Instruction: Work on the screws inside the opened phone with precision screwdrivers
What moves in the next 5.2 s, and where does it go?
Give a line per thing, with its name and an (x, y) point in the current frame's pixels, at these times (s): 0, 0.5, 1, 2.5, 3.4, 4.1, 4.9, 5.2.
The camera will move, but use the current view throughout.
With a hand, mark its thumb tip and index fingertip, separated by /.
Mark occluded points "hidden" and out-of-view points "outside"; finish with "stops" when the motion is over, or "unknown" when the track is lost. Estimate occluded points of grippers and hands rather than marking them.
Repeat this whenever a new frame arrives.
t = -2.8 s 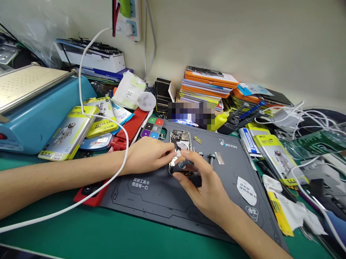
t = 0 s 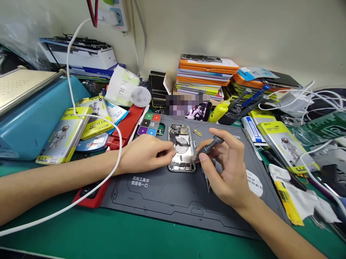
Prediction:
grey precision screwdriver: (208, 147) (205, 150) (196, 154) (198, 154) (216, 140) (216, 139) (204, 135) (201, 136)
opened phone with exposed internals: (181, 147) (181, 147) (181, 147) (181, 147) (181, 147) (181, 148) (183, 164) (182, 164)
left hand: (173, 152)/(160, 156) (173, 152)/(161, 156) (173, 151)/(162, 155) (177, 162)/(179, 163) (178, 161)/(179, 162) (177, 161)/(181, 160) (180, 162)/(178, 167) (177, 146)/(171, 151)
right hand: (202, 155)/(210, 129) (198, 160)/(206, 133) (192, 164)/(200, 135) (194, 161)/(206, 134) (216, 140)/(230, 119) (217, 139)/(233, 117) (202, 141)/(214, 117) (200, 139)/(208, 117)

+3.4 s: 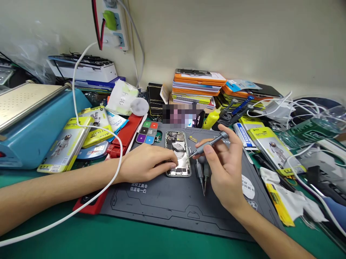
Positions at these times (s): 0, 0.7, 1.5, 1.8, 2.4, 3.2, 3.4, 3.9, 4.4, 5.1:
grey precision screwdriver: (208, 145) (207, 145) (197, 141) (195, 142) (189, 142) (192, 143) (192, 143) (203, 139) (197, 143) (190, 146)
opened phone with exposed internals: (177, 154) (178, 154) (179, 169) stops
left hand: (174, 166)/(175, 167) (174, 166)/(177, 166) (176, 167)/(174, 172) (173, 152)/(168, 157) (171, 159)/(166, 162) (171, 160)/(165, 162) (171, 160)/(166, 163) (172, 161)/(167, 163) (173, 162)/(169, 164) (173, 166)/(171, 167)
right hand: (207, 146)/(218, 127) (208, 145)/(220, 125) (195, 146)/(204, 125) (194, 146)/(200, 125) (188, 148)/(190, 128) (192, 148)/(197, 124) (190, 149)/(197, 124) (199, 142)/(213, 120) (197, 141)/(205, 124) (190, 145)/(197, 127)

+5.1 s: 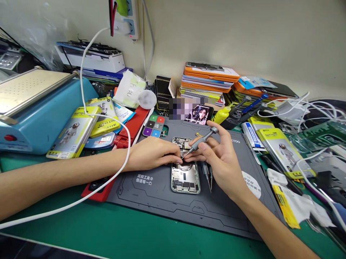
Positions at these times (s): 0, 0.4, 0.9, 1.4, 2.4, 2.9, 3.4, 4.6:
grey precision screwdriver: (200, 142) (199, 142) (204, 142) (189, 173) (185, 178) (180, 180) (182, 183) (218, 147)
left hand: (179, 161)/(177, 162) (180, 161)/(176, 162) (180, 159)/(176, 160) (179, 156)/(175, 158) (179, 157)/(175, 159) (180, 157)/(176, 159) (180, 157)/(175, 160) (185, 157)/(184, 160)
right hand: (200, 141)/(207, 123) (200, 142)/(206, 123) (205, 143)/(215, 121) (191, 182)/(192, 154) (187, 187)/(181, 165) (193, 185)/(175, 170) (195, 187)/(175, 174) (216, 150)/(235, 126)

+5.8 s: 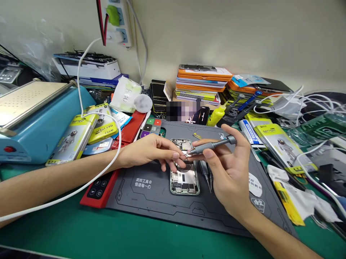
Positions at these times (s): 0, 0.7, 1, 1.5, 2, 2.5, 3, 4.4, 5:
grey precision screwdriver: (210, 146) (204, 144) (204, 146) (206, 154) (196, 171) (191, 174) (186, 182) (187, 185) (217, 143)
left hand: (182, 155)/(186, 160) (182, 159)/(189, 161) (183, 159)/(187, 162) (177, 143)/(182, 146) (179, 150)/(176, 159) (177, 154)/(170, 163) (177, 155)/(173, 163) (176, 147)/(164, 156) (182, 156)/(179, 157)
right hand: (206, 148)/(222, 127) (206, 144)/(215, 126) (205, 145)/(214, 126) (206, 157)/(219, 130) (194, 180)/(197, 156) (191, 184)/(188, 159) (191, 199)/(176, 169) (194, 189)/(180, 173) (216, 146)/(228, 125)

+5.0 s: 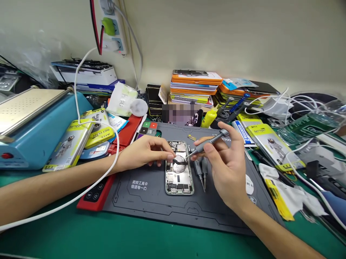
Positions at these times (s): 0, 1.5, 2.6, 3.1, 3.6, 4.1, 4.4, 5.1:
grey precision screwdriver: (207, 143) (197, 145) (196, 145) (195, 145) (194, 146) (207, 136) (189, 140) (185, 139)
left hand: (175, 156)/(173, 158) (174, 158)/(176, 158) (174, 157)/(176, 158) (174, 160)/(176, 160) (175, 162)/(177, 163) (174, 165)/(177, 165) (172, 169)/(174, 169) (171, 170)/(174, 171)
right hand: (205, 146)/(216, 126) (199, 144)/(206, 127) (199, 143)/(204, 128) (198, 144)/(203, 128) (197, 144)/(201, 128) (204, 137)/(218, 119) (189, 146)/(192, 125) (189, 144)/(187, 122)

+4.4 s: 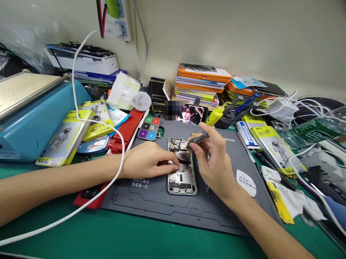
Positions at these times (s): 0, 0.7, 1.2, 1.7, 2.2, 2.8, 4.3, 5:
grey precision screwdriver: (196, 140) (192, 138) (193, 138) (193, 140) (195, 140) (216, 131) (210, 139) (214, 141)
opened phone with exposed internals: (181, 166) (181, 166) (181, 166) (181, 166) (181, 166) (182, 167) (182, 160) (180, 158)
left hand: (175, 168)/(177, 168) (174, 169)/(177, 170) (175, 169)/(176, 170) (177, 169)/(177, 172) (175, 169)/(178, 172) (172, 203)/(178, 181) (173, 186)/(181, 178) (163, 187)/(189, 183)
right hand: (195, 145)/(201, 123) (195, 143)/(196, 120) (198, 144)/(195, 121) (196, 150)/(195, 124) (197, 148)/(197, 124) (217, 133)/(227, 112) (211, 138)/(212, 120) (215, 141)/(216, 122)

